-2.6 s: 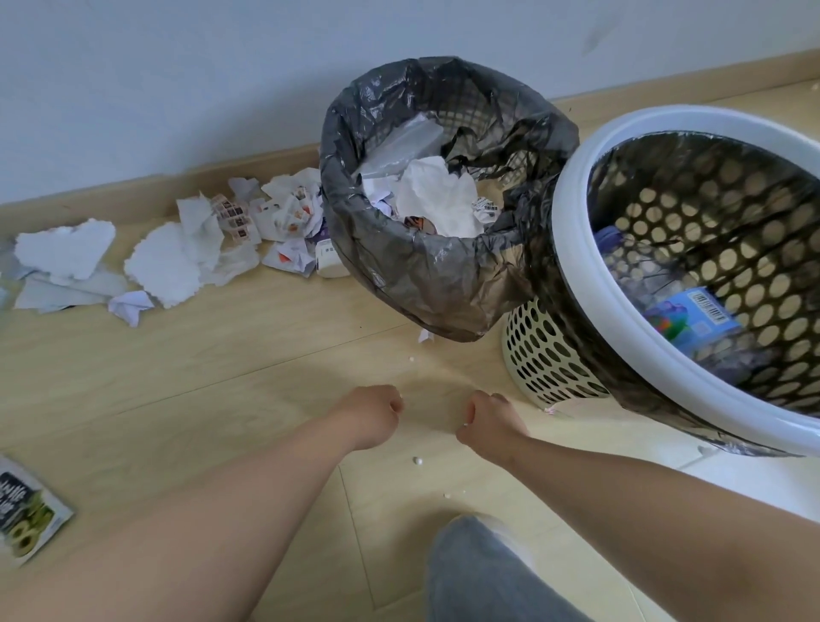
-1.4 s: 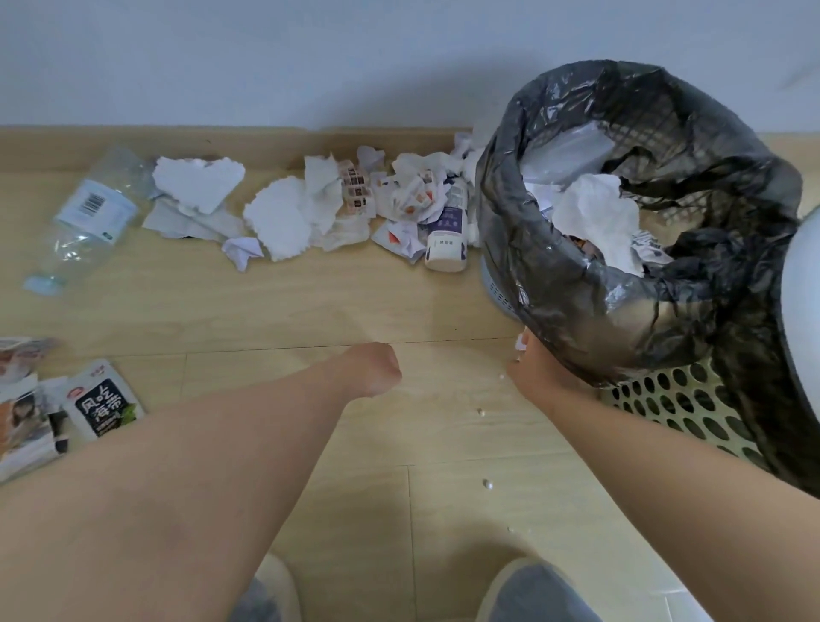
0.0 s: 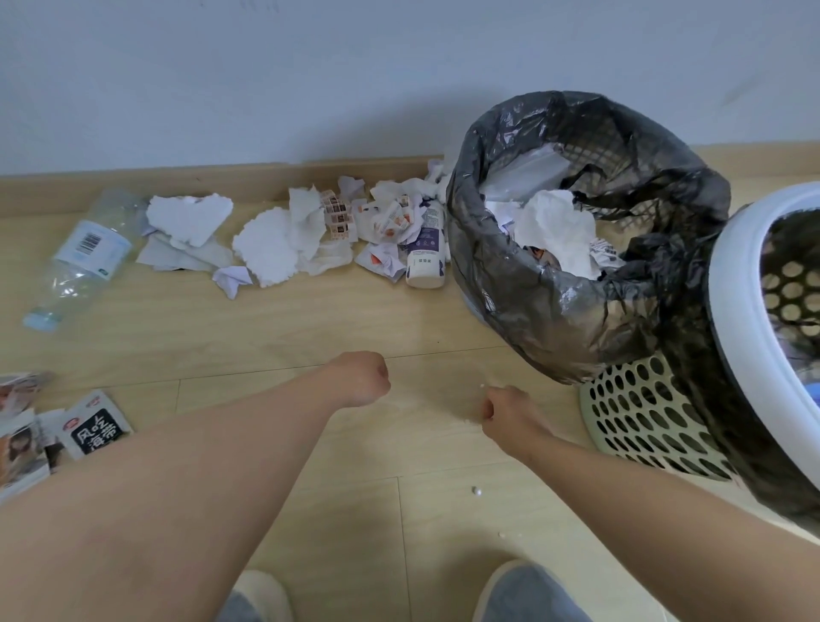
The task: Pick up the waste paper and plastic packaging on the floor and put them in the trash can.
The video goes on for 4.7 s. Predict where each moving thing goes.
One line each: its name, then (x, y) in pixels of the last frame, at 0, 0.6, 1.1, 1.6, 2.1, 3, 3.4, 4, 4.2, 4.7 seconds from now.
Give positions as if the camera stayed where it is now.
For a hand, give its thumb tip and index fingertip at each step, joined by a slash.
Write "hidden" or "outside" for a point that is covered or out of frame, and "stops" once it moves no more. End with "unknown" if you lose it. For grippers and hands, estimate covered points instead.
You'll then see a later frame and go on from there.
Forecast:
small white paper scrap: hidden (423, 277) (483, 254) (537, 232) (585, 214) stops
black and green snack packet: (95, 427) (95, 427) (95, 427) (95, 427) (95, 427) (245, 426) (311, 470) (317, 501) (331, 464) (331, 289)
orange and white printed leaflet: (20, 455) (20, 455) (20, 455) (20, 455) (20, 455) (183, 396) (275, 397) (294, 427) (291, 424) (299, 241)
left hand: (380, 378)/(382, 379) (367, 198)/(386, 197) (443, 166)/(464, 165) (410, 193)/(422, 194) (221, 342)/(235, 335) (239, 454)/(223, 409) (247, 404)/(240, 377) (280, 452)/(250, 394) (266, 428)/(272, 404) (313, 272)/(310, 265)
right hand: (494, 415)/(488, 420) (407, 292)/(398, 285) (560, 213)/(565, 196) (507, 185)/(522, 166) (278, 335)/(284, 320) (269, 415)/(274, 405) (322, 427)/(324, 376) (362, 451)/(349, 417) (366, 421)/(362, 424) (350, 256)/(359, 250)

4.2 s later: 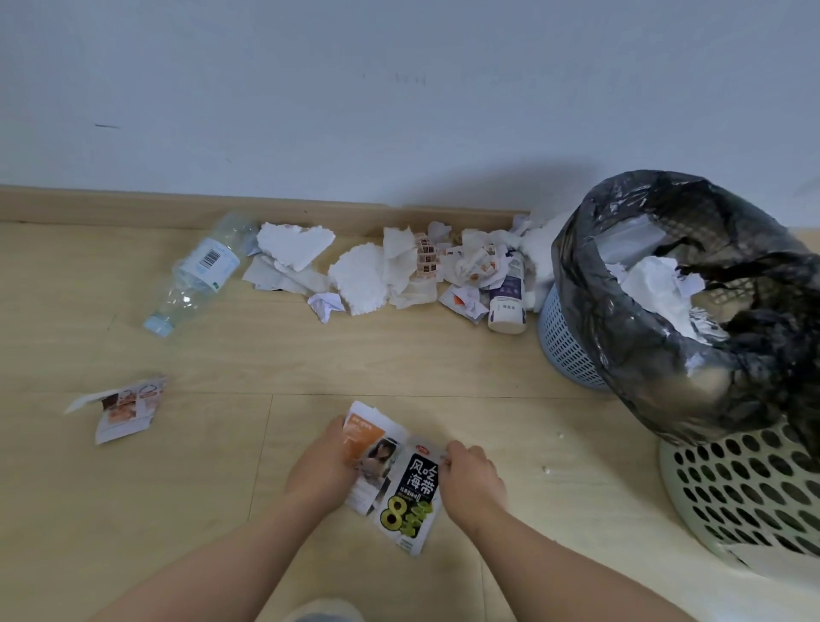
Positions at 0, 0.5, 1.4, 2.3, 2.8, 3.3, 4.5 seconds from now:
black and green snack packet: (413, 498) (451, 323) hidden hidden hidden hidden hidden
orange and white printed leaflet: (372, 451) (421, 279) (609, 294) (765, 270) stops
purple and white pouch: (507, 295) (507, 295) (507, 295) (507, 295) (506, 281) (533, 277) (603, 264)
squarish white foam piece: (543, 246) (543, 246) (543, 246) (543, 246) (543, 246) (543, 246) (546, 291)
left hand: (353, 452)/(357, 429) (437, 310)/(435, 304) (561, 261)/(566, 276) (436, 289)/(440, 285) (427, 306)/(424, 272) (441, 299)/(436, 267) (453, 293)/(445, 262)
right hand: (450, 458)/(443, 460) (467, 298)/(473, 294) (667, 316)/(630, 309) (510, 299)/(514, 287) (484, 310)/(481, 305) (540, 307)/(534, 269) (601, 289)/(614, 267)

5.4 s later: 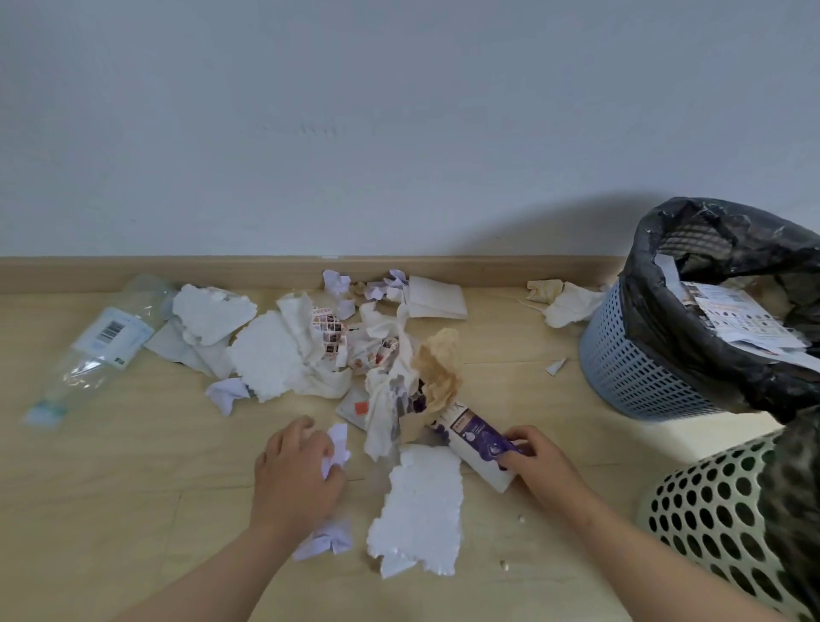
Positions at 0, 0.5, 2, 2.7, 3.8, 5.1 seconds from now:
purple and white pouch: (477, 442) (494, 474) outside hidden hidden hidden
squarish white foam piece: (420, 510) (420, 510) hidden hidden (414, 556) (416, 458)
folded lavender paper scrap: (336, 448) (316, 460) stops
crumpled white tissue: (387, 404) (391, 413) (394, 441) stops
crumpled brown paper: (437, 368) (452, 429) (490, 403) stops
left hand: (337, 467)/(332, 460) (408, 480)/(411, 438) outside outside (385, 533)/(375, 500) (254, 373)/(265, 382)
right hand: (495, 457)/(496, 436) (488, 526)/(510, 485) outside outside (442, 522)/(462, 480) (447, 424)/(451, 436)

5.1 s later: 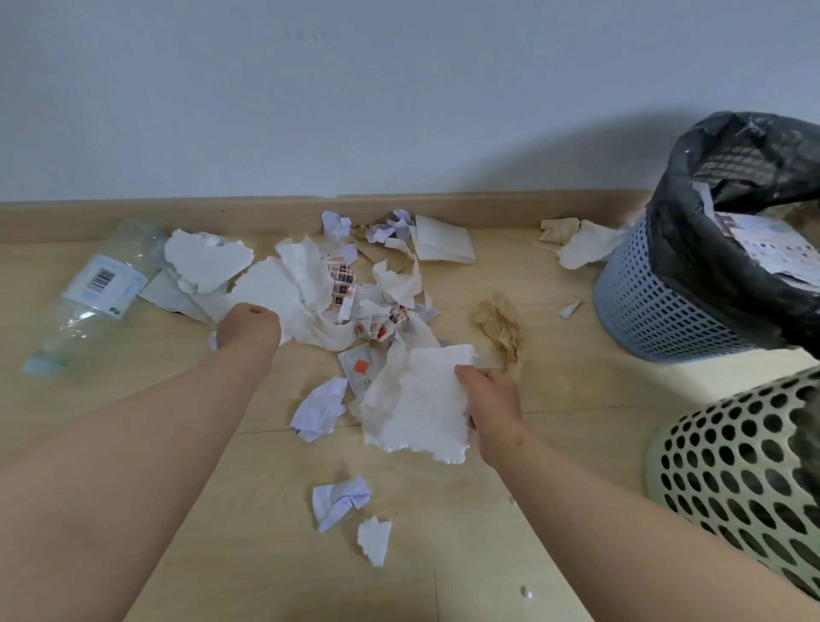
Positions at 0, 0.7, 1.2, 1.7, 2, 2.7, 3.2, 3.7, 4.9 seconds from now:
squarish white foam piece: (427, 401) (433, 364) (434, 187) (516, 209) (502, 197) (543, 153) (682, 217) (629, 275) (626, 267)
round white foam piece: (266, 292) (276, 289) (316, 108) (458, 154) (438, 158) (461, 110) (614, 191) hidden hidden
blue trash can with black liner: (717, 244) (717, 244) (717, 244) (717, 244) (717, 244) (669, 281) (650, 275) stops
left hand: (257, 321)/(269, 331) (303, 301)/(243, 306) (332, 164)/(316, 150) (497, 170)/(446, 176) (479, 186)/(438, 186) (512, 137)/(478, 144) (598, 165)/(530, 155) (541, 210)/(517, 204) (322, 367)/(345, 341)
right hand: (457, 368)/(462, 380) (461, 335)/(461, 345) (484, 175)/(477, 187) (538, 192)/(527, 206) (627, 174)/(639, 164) (576, 229)/(573, 244) (710, 185)/(718, 199) (675, 266)/(645, 228) (412, 362)/(400, 320)

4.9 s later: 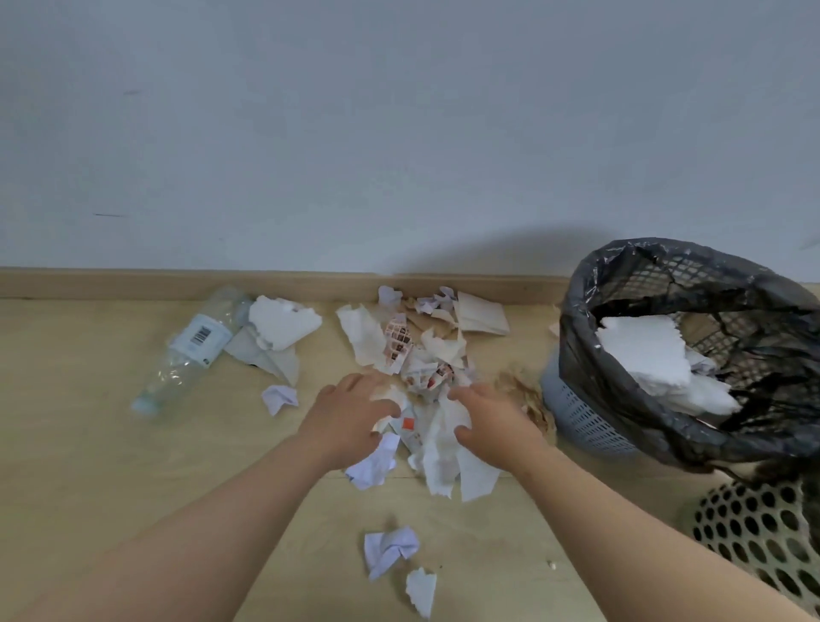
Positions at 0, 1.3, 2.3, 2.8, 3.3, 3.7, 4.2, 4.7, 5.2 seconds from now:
folded lavender paper scrap: (373, 464) (372, 466) (361, 495) (315, 441) (312, 431) (368, 470) (415, 352) (571, 292) (660, 331)
crumpled lavender paper scrap: (389, 549) (387, 554) (433, 573) (387, 483) (404, 493) (425, 441) (488, 353) (675, 276) (706, 328)
small crumpled lavender paper: (279, 399) (279, 399) (279, 399) (279, 399) (305, 420) (365, 467) (411, 350) (573, 282) (665, 328)
left hand: (379, 421)/(398, 399) (335, 459)/(340, 456) (343, 486)/(351, 494) (304, 436)/(304, 438) (295, 439)/(306, 416) (366, 466)/(359, 469) (430, 356)/(426, 358) (566, 290)/(571, 289) (637, 329)/(644, 336)
right hand: (456, 421)/(445, 383) (438, 599)/(415, 561) (440, 561)/(425, 546) (383, 487)/(374, 466) (398, 493)/(389, 471) (417, 450)/(418, 443) (465, 356)/(476, 364) (659, 265)/(659, 260) (702, 339)/(708, 314)

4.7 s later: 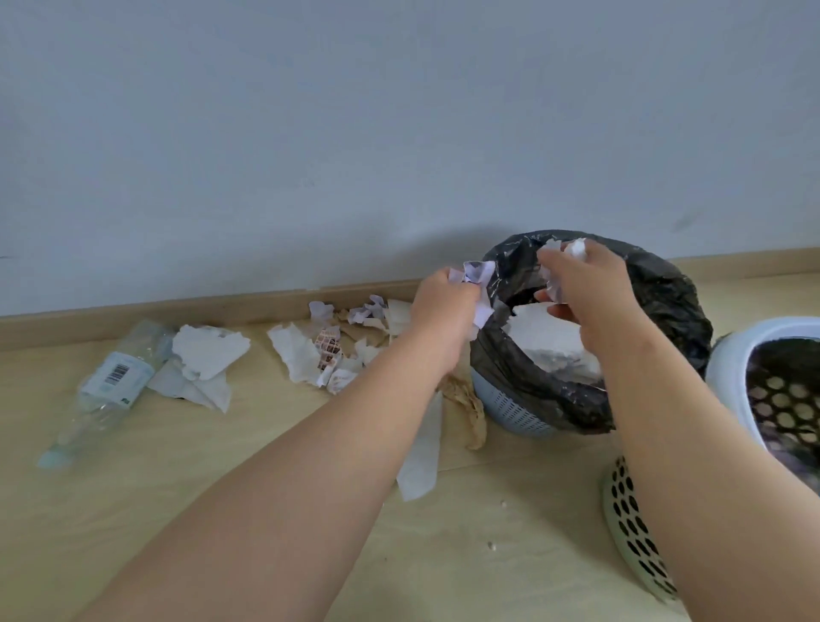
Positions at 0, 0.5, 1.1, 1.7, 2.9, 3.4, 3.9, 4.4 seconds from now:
folded lavender paper scrap: (478, 285) (563, 311) (543, 285) (532, 293) stops
crumpled lavender paper scrap: (561, 260) (603, 304) (603, 314) (602, 324) stops
small crumpled lavender paper: (474, 274) (565, 307) hidden hidden hidden hidden hidden hidden
crumpled white tissue: (381, 431) (381, 431) (381, 431) (381, 431) (330, 426) (327, 379) (316, 431) (325, 472)
flat white tissue: (422, 455) (422, 455) (422, 455) (422, 455) (413, 456) (413, 485) (430, 439) (439, 464)
left hand: (469, 283)/(472, 281) (539, 312)/(546, 318) (551, 283)/(543, 258) (400, 321)/(408, 313) (329, 401)/(325, 405) (323, 357)/(333, 361) (299, 405)/(298, 410) (316, 440)/(318, 441)
right hand: (545, 252)/(546, 248) (597, 315)/(602, 293) (605, 292)/(598, 274) (410, 308)/(403, 308) (424, 464)/(412, 429) (428, 488)/(412, 477) (443, 417)/(449, 407) (443, 446)/(433, 443)

